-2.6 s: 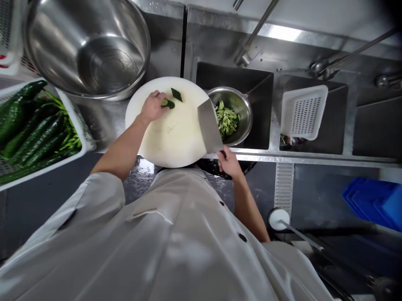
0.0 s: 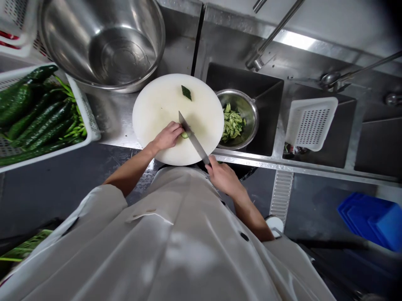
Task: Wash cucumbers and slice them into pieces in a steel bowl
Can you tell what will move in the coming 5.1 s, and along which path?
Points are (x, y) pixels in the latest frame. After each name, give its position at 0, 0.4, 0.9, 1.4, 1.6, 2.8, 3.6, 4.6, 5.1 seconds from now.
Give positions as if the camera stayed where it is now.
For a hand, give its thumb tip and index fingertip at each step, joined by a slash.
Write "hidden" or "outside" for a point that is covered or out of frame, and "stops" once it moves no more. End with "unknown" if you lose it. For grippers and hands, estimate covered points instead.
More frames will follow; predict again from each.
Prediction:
steel cleaver with black handle: (195, 140) (192, 139) (192, 139) (187, 135) (185, 131) (200, 142) (197, 143) (192, 139) (187, 137)
short cucumber chunk: (187, 93) (187, 93) (187, 93) (187, 93) (187, 93) (178, 132) stops
right hand: (205, 166)/(206, 161) (204, 166)/(204, 160) (202, 165)/(203, 159) (199, 162)/(199, 157) (197, 158)/(198, 153) (212, 168)/(210, 166) (206, 170)/(207, 166) (201, 165)/(202, 161) (200, 163)/(201, 159)

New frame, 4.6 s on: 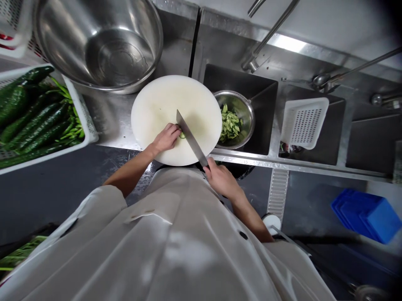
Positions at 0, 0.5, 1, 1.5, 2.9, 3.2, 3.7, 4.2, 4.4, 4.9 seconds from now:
steel cleaver with black handle: (192, 140) (187, 137) (190, 140) (190, 136) (244, 132) (262, 146) (257, 133) (251, 115) (213, 123) (188, 131)
left hand: (176, 137)/(183, 136) (177, 135)/(181, 135) (177, 134)/(181, 135) (176, 134)/(181, 136) (240, 152)/(261, 145) (239, 122)/(248, 107) (159, 150)/(157, 142) (91, 154)/(92, 154) (58, 136)/(49, 130) (71, 117)/(72, 110)
right hand: (202, 165)/(202, 161) (200, 163)/(201, 159) (201, 164)/(201, 159) (203, 165)/(203, 159) (249, 162)/(252, 160) (263, 168)/(264, 163) (231, 134)/(231, 134) (243, 139)/(249, 143) (215, 154)/(220, 155) (189, 155)/(194, 155)

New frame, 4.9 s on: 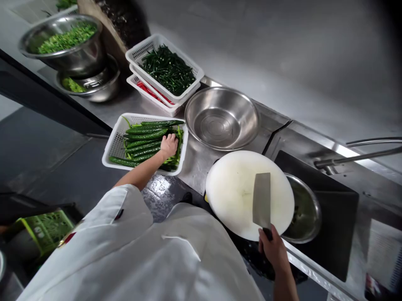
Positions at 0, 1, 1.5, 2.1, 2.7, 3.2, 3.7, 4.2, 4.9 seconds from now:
steel cleaver with black handle: (262, 201) (270, 204) (320, 251) (306, 234) (282, 214) (288, 206) outside outside (318, 237)
bunch of three cucumbers: (154, 134) (215, 160) (281, 202) (270, 205) (266, 203) (266, 205) (280, 215) (280, 215) (261, 205)
cucumber stem ends: hidden hidden hidden hidden hidden (274, 190) (281, 185) hidden hidden
left hand: (175, 146)/(177, 142) (219, 155)/(215, 155) (280, 214)/(285, 204) (251, 196)/(252, 188) (258, 205)/(261, 192) (265, 204)/(271, 184) (278, 191)/(280, 184) outside (224, 192)/(220, 177)
right hand: (259, 228)/(260, 229) (264, 228)/(268, 233) (312, 280)/(309, 283) (314, 276)/(306, 260) (287, 252)/(285, 246) (282, 242)/(279, 238) outside outside (313, 275)/(311, 281)

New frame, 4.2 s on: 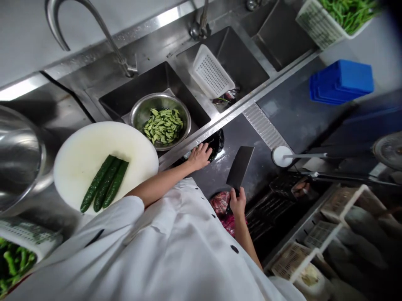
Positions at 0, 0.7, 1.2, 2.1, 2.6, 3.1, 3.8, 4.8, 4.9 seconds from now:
steel cleaver with black handle: (240, 168) (156, 145) (135, 168) (104, 198) (103, 186) (223, 145) (178, 157) (129, 165) (131, 161)
bunch of three cucumbers: (106, 182) (97, 193) (95, 194) (109, 184) (111, 180) (111, 180) (109, 175) (96, 183) (101, 181)
cucumber tip ends: hidden hidden hidden (109, 202) (99, 200) (171, 192) hidden hidden hidden
left hand: (210, 161)/(212, 155) (82, 218)/(79, 206) (80, 217)/(82, 202) (115, 203)/(104, 196) (105, 199)/(98, 194) (176, 195)/(177, 190) (124, 180)/(100, 169) (123, 179)/(103, 166) (127, 177)/(108, 163)
right hand: (232, 188)/(234, 192) (174, 168)/(182, 168) (156, 193)/(163, 191) (128, 213)/(133, 207) (135, 211)/(139, 204) (227, 174)/(234, 176) (198, 176)/(201, 175) (153, 173)/(153, 171) (156, 169)/(154, 167)

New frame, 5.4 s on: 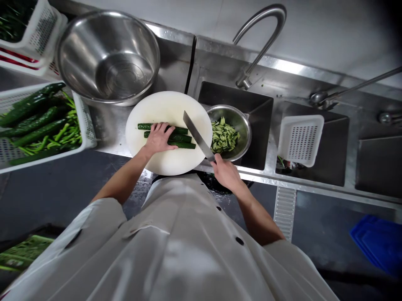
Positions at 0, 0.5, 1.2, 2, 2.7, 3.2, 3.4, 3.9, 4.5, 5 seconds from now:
steel cleaver with black handle: (199, 137) (190, 139) (185, 135) (177, 134) (170, 135) (165, 136) (166, 135) (160, 132) (156, 133) (170, 131)
bunch of three cucumbers: (167, 135) (164, 134) (164, 135) (164, 135) (165, 135) (165, 134) (165, 135) (165, 134) (167, 135) (176, 131)
left hand: (176, 147)/(174, 129) (175, 147)/(174, 129) (175, 148)/(173, 129) (171, 146)/(167, 130) (166, 143)/(160, 130) (160, 142)/(155, 131) (161, 143)/(156, 133) (155, 142)/(150, 133) (156, 143)/(153, 135) (149, 139)/(152, 132)
right hand: (213, 163)/(214, 159) (209, 163)/(210, 160) (201, 156)/(203, 152) (193, 154)/(195, 147) (188, 154)/(190, 149) (186, 156)/(188, 150) (183, 155)/(186, 150) (181, 154)/(184, 147) (174, 152)/(177, 147) (187, 150)/(191, 143)

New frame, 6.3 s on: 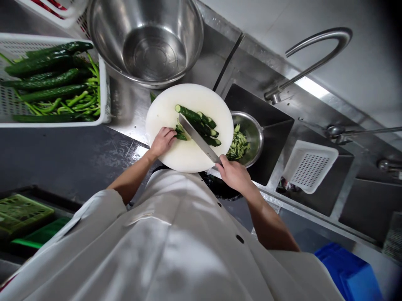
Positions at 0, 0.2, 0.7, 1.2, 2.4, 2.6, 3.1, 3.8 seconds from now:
steel cleaver with black handle: (199, 140) (196, 146) (189, 134) (182, 148) (189, 151) (183, 145) (192, 144) (187, 153)
cucumber end piece: (153, 97) (153, 97) (153, 97) (142, 95) (164, 142) (163, 142) (169, 147) (171, 151)
left hand: (176, 138)/(177, 136) (176, 137)/(178, 136) (170, 135)/(173, 133) (153, 99)/(145, 97) (172, 139)/(173, 138) (172, 139)/(174, 138) (175, 142)/(178, 139) (171, 140)/(173, 143)
right hand: (217, 165)/(220, 160) (216, 169)/(217, 166) (206, 160)/(208, 155) (201, 163)/(202, 162) (207, 177)/(208, 174) (198, 169)/(200, 166) (206, 171)/(207, 167) (200, 178)/(202, 174)

